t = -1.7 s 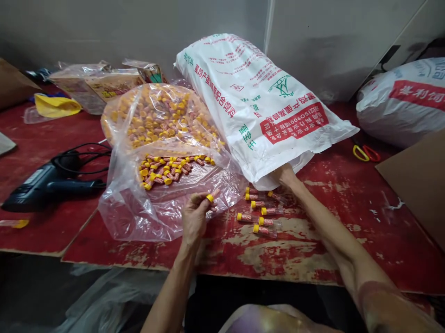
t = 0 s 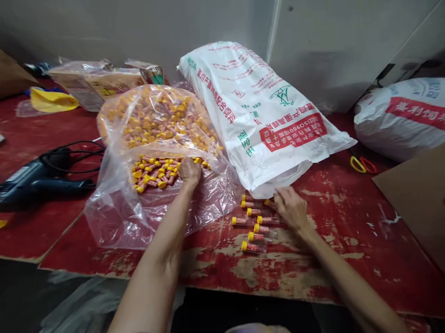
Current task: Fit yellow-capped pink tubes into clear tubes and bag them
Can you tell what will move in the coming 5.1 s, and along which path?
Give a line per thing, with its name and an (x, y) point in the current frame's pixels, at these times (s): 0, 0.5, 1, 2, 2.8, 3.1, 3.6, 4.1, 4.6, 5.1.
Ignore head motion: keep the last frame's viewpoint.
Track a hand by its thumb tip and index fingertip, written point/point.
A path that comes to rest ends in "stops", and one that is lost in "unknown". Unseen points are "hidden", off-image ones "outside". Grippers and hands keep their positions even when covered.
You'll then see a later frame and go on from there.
yellow-capped pink tube in clear tube: (252, 247) (252, 247) (252, 247) (252, 247) (252, 247) (252, 247) (252, 247) (246, 252) (283, 257) (255, 275)
yellow-capped pink tube in clear tube: hidden (204, 202) (218, 238) (262, 253) (274, 260) (254, 276) (248, 286) (242, 296) (236, 306) (244, 303)
left hand: (200, 163)/(196, 164) (202, 202)/(196, 201) (217, 238)/(212, 232) (256, 258)/(253, 251) (262, 275)/(266, 270) (254, 285)/(258, 270) (263, 291)/(263, 286) (230, 285)/(234, 277) (248, 291)/(246, 276) (246, 282)/(247, 267)

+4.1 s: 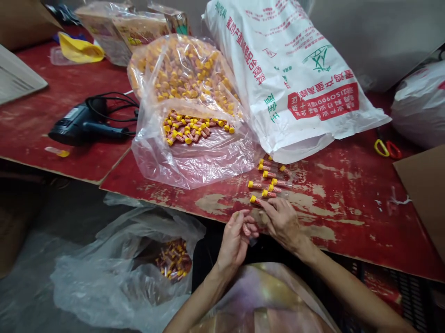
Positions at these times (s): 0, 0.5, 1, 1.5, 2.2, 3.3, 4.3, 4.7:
yellow-capped pink tube in clear tube: (270, 194) (270, 194) (270, 194) (277, 206) (257, 219) hidden hidden hidden
yellow-capped pink tube in clear tube: (258, 202) (288, 212) (264, 219) (252, 223) hidden hidden hidden hidden
yellow-capped pink tube in clear tube: (255, 225) (249, 230) (256, 230) (247, 231) hidden hidden hidden hidden
yellow-capped pink tube in clear tube: (276, 189) (276, 189) (276, 189) (276, 189) (275, 195) hidden (246, 223) (250, 222)
yellow-capped pink tube in clear tube: (256, 186) (256, 186) (256, 186) (256, 186) (256, 186) (256, 186) (261, 192) (259, 201)
left hand: (247, 213)/(249, 212) (261, 221)/(258, 215) (259, 217)/(259, 209) (253, 218)/(251, 209) (258, 211)/(255, 205) (178, 237)/(175, 236) (248, 213)/(247, 207) (262, 212)/(259, 211)
right hand: (260, 216)/(256, 206) (288, 211)/(291, 213) (270, 219)/(268, 213) (278, 206)/(276, 202) (283, 204)/(285, 205) (283, 207)/(294, 214) (262, 194)/(264, 195) (281, 199)/(284, 204)

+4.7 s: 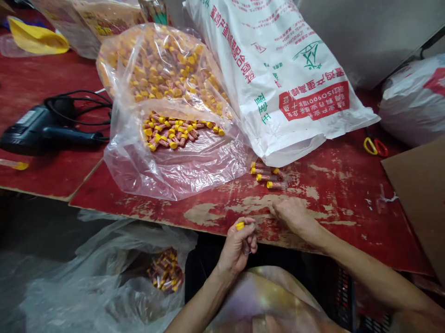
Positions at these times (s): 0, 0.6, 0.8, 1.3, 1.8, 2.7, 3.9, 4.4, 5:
yellow-capped pink tube in clear tube: (252, 211) (250, 231) (249, 236) (251, 228) (247, 232) (253, 227) hidden hidden hidden
yellow-capped pink tube in clear tube: (275, 185) (273, 187) (274, 194) (264, 207) (252, 225) (258, 222) hidden hidden hidden
yellow-capped pink tube in clear tube: (264, 178) (264, 178) (264, 178) (264, 178) (264, 178) (264, 178) (263, 192) (253, 206) (237, 227)
left hand: (255, 225)/(252, 223) (247, 220)/(249, 213) (252, 226)/(250, 216) (254, 220)/(255, 211) (247, 221)/(246, 205) (256, 219)/(254, 211) unknown
right hand: (274, 206)/(278, 211) (274, 191)/(275, 186) (275, 196)/(278, 196) (277, 197)/(282, 200) (262, 217)/(256, 211) (280, 201)/(284, 205) (264, 194)/(269, 195) (273, 202)/(276, 208) (256, 182)/(257, 175)

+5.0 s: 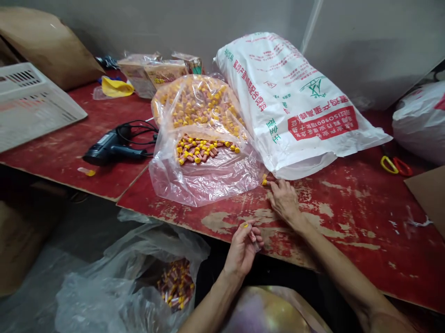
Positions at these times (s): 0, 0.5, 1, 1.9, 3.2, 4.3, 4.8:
yellow-capped pink tube in clear tube: (250, 233) (253, 237) (255, 237) (252, 234) (250, 238) (235, 245) hidden
yellow-capped pink tube in clear tube: (268, 182) (271, 195) (276, 210) (258, 233) (256, 236) (243, 238) hidden
yellow-capped pink tube in clear tube: (269, 177) (269, 177) (269, 177) (284, 205) hidden (244, 231) hidden
left hand: (254, 225)/(255, 223) (258, 225)/(256, 222) (265, 226)/(262, 220) (261, 224)/(260, 219) (256, 227)/(257, 221) (238, 233)/(243, 219) (166, 279)/(164, 277)
right hand: (269, 193)/(270, 187) (274, 204)/(280, 210) (276, 205)/(277, 211) (283, 201)/(288, 205) (279, 182)/(282, 182) (258, 237)/(257, 227) unknown

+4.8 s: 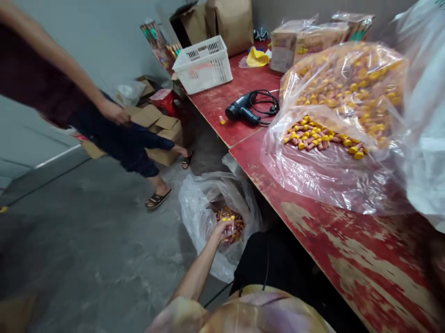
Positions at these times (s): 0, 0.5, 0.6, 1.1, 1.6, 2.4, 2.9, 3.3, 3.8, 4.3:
yellow-capped pink tube in clear tube: hidden (429, 257) (427, 270) (319, 242) (257, 226) hidden hidden hidden hidden hidden
clear plastic bag of yellow-capped pink tubes: (337, 125) (337, 125) (337, 125) (337, 125) (337, 125) (337, 125) (330, 125) (325, 126) (352, 121) (352, 121)

